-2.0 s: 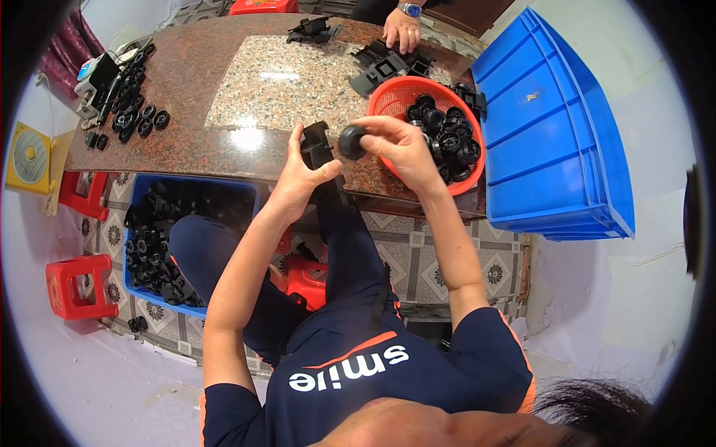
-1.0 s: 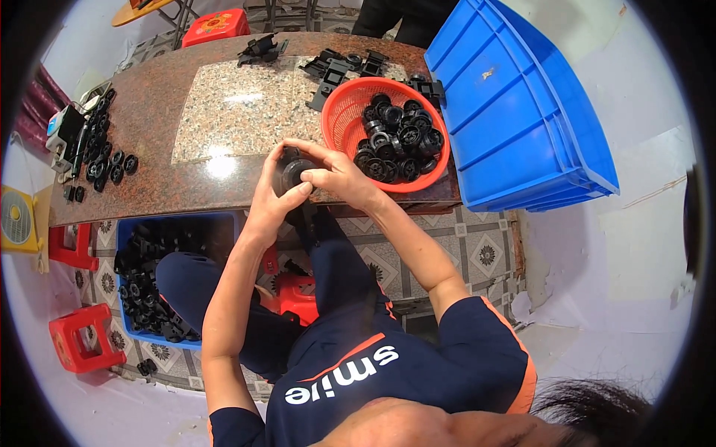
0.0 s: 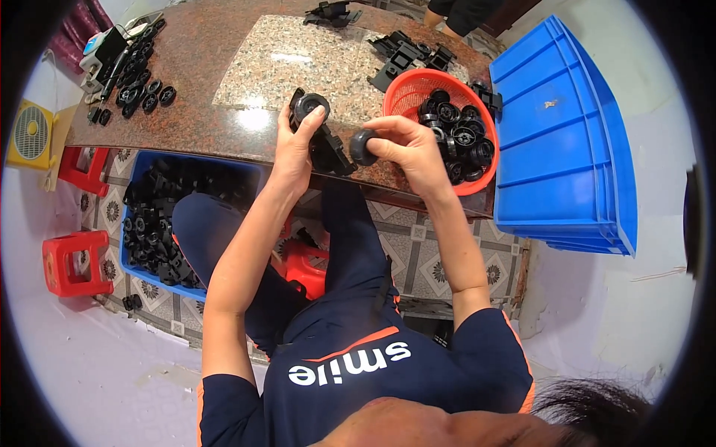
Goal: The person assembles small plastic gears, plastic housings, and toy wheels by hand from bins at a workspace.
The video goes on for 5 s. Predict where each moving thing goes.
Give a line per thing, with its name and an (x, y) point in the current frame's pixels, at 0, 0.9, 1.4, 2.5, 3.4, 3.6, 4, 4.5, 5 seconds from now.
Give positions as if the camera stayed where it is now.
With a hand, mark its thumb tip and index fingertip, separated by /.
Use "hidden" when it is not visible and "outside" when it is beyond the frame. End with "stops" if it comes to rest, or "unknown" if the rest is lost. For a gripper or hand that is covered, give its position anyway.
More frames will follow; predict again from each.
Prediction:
black plastic toy chassis: (323, 143) (274, 113) hidden hidden hidden hidden hidden hidden hidden
black plastic toy chassis: (392, 69) (392, 69) (392, 69) (332, 117) (342, 127) (344, 138) (325, 139) (323, 131) (328, 123)
black toy wheel: (311, 110) (296, 98) hidden hidden hidden hidden hidden hidden hidden
black toy wheel: hidden hidden hidden hidden (361, 120) (358, 134) (336, 105) (319, 92) (327, 92)
black toy wheel: hidden hidden hidden hidden hidden hidden hidden (384, 108) (346, 141)
left hand: (323, 110)/(299, 101) (309, 163)/(224, 101) (211, 247)/(181, 242) (363, 133)/(324, 84) (367, 129)/(338, 88) (368, 138)/(353, 95) (340, 106)/(335, 97) (323, 90)/(304, 85) (348, 116)/(298, 84)
right hand: (372, 142)/(368, 125) (313, 149)/(307, 111) (359, 102)/(362, 88) (419, 125)/(426, 114) (370, 119)/(373, 97) (364, 130)/(356, 95) (406, 115)/(402, 100) (396, 106)/(391, 93) (354, 131)/(349, 118)

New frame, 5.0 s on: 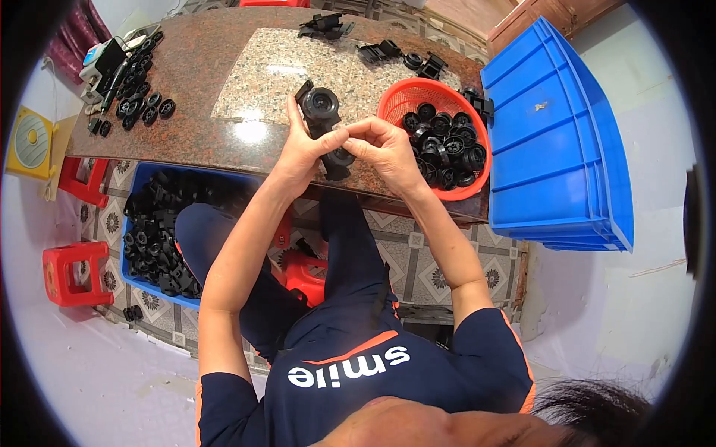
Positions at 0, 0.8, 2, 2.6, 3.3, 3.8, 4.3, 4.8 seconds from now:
black plastic toy chassis: (322, 134) (328, 139) (341, 157) (340, 153) (340, 175) (321, 155) (317, 146) (314, 144)
black toy wheel: (340, 152) (350, 164) hidden hidden hidden hidden hidden hidden
black toy wheel: hidden hidden (358, 133) (361, 132) (346, 150) (313, 119) (313, 117) (307, 111)
left hand: (341, 128)/(292, 97) (348, 141)/(290, 97) (371, 172)/(340, 119) (371, 173)/(333, 108) (356, 154)/(328, 108) (317, 119)/(294, 105) (322, 118)/(281, 102) (320, 114)/(286, 102)
right hand: (347, 142)/(342, 130) (351, 144)/(339, 128) (369, 126)/(365, 117) (367, 126)/(367, 119) (357, 141)/(346, 120) (424, 121)/(419, 110) (346, 161)/(342, 151) (337, 151)/(339, 122)

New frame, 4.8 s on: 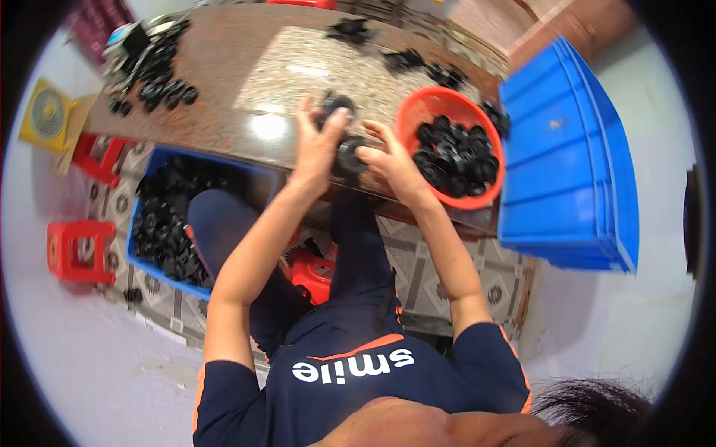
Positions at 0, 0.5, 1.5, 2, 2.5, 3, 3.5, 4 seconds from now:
black plastic toy chassis: (340, 143) (275, 135) hidden hidden hidden hidden hidden hidden
black plastic toy chassis: (403, 60) (403, 60) (357, 89) (350, 137) (359, 145) (362, 149) (364, 153) (362, 169)
black toy wheel: (338, 110) (275, 107) hidden hidden hidden hidden hidden hidden
black toy wheel: (354, 154) (290, 166) hidden hidden hidden hidden hidden hidden
black toy wheel: hidden hidden hidden hidden (412, 122) (389, 135) (385, 138) (383, 152)
left hand: (350, 113)/(318, 98) (288, 173)/(242, 129) (360, 114)/(328, 47) (378, 154)/(347, 107) (386, 163)/(358, 107) (391, 172)/(366, 112) (390, 167)/(370, 113) (383, 151)/(382, 127)
right hand: (363, 151)/(367, 124) (286, 170)/(290, 122) (376, 60)/(370, 71) (417, 140)/(429, 127) (421, 121)/(418, 109) (398, 134)/(398, 120) (393, 138)/(394, 125) (392, 154)/(386, 120)

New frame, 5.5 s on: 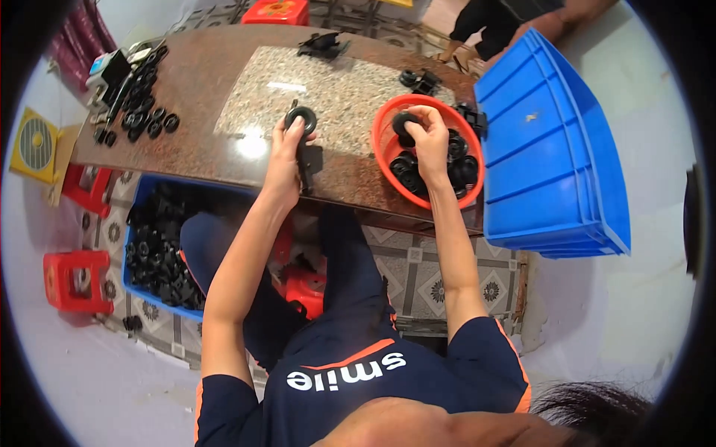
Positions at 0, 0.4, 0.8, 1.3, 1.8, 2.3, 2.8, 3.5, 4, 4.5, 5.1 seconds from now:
black plastic toy chassis: (303, 154) (296, 156) (303, 152) (326, 163) (295, 144) (291, 143) (309, 152) (314, 160) (318, 167) (331, 189) (306, 167)
black toy wheel: (300, 121) (296, 129) (300, 125) (324, 133) (277, 116) (276, 119) (283, 120) (294, 145) (300, 147) hidden hidden
black toy wheel: (406, 125) (309, 172) (311, 164) (332, 180) (292, 147) (293, 150) (296, 153) hidden hidden hidden hidden
black toy wheel: hidden hidden hidden hidden hidden (391, 142) (400, 122) (353, 151) (331, 158) (328, 166) (289, 140)
left hand: (297, 119)/(300, 121) (299, 129)/(282, 123) (324, 157)/(294, 114) (335, 164)/(315, 122) (286, 132)/(287, 124) (289, 131)/(291, 126) (298, 135)/(308, 125) (301, 131)/(317, 140) (310, 136)/(316, 142) (328, 161)/(321, 139) (291, 132)/(282, 135)
right hand: (406, 123)/(407, 110) (318, 172)/(316, 157) (323, 168)/(327, 146) (342, 175)/(331, 147) (381, 162)/(386, 154) (393, 135)/(395, 130) (400, 119)/(391, 114) (359, 150)/(353, 136) (341, 155)/(341, 140) (332, 167)/(329, 135) (401, 140)/(408, 131)

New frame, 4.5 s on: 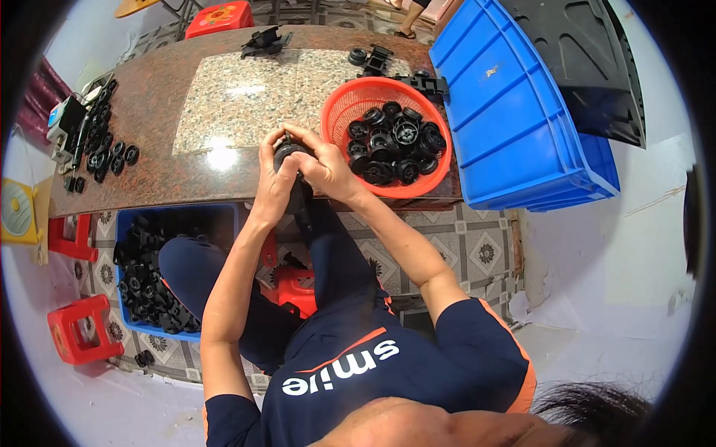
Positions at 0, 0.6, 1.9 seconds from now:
black plastic toy chassis: (298, 181) (271, 162) (238, 120)
black toy wheel: (291, 158) (248, 138) (248, 96)
left hand: (289, 153)/(280, 130) (248, 130)/(242, 135) (256, 158)/(185, 125)
right hand: (293, 158)/(287, 125) (368, 116)/(373, 107) (291, 125)/(275, 112)

